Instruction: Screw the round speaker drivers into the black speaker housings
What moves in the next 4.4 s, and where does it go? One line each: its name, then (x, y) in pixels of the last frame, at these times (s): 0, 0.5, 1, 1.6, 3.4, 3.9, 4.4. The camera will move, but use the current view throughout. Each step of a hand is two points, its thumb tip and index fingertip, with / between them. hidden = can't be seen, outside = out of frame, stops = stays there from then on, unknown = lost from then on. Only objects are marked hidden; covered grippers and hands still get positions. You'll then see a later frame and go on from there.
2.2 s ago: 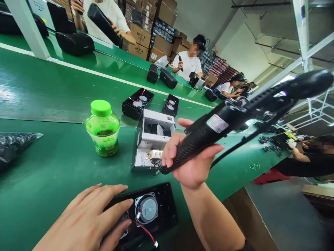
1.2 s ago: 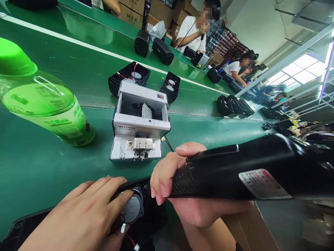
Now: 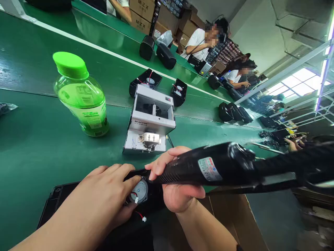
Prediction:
black electric screwdriver: (206, 166) (264, 124) (269, 165) (224, 209) (215, 147) (168, 158) (157, 154)

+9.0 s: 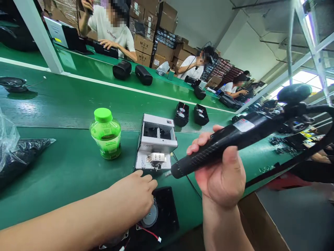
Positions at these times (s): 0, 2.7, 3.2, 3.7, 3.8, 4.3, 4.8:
black electric screwdriver: (232, 137) (166, 211) (161, 194) (174, 198) (177, 176) (204, 158) (163, 247)
right hand: (239, 143)/(217, 128) (145, 207)/(157, 213) (153, 189)/(136, 180) (148, 233)/(130, 191) (193, 216)/(158, 162) (210, 172)/(169, 136) unknown

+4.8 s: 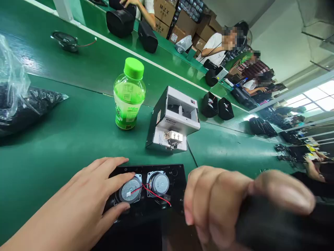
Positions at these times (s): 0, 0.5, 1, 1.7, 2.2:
black electric screwdriver: hidden (217, 218) (198, 236) (282, 222) (310, 119)
left hand: (119, 194)/(131, 177) (126, 190)/(134, 179) (124, 193)/(133, 183) (117, 194)/(128, 183) unknown

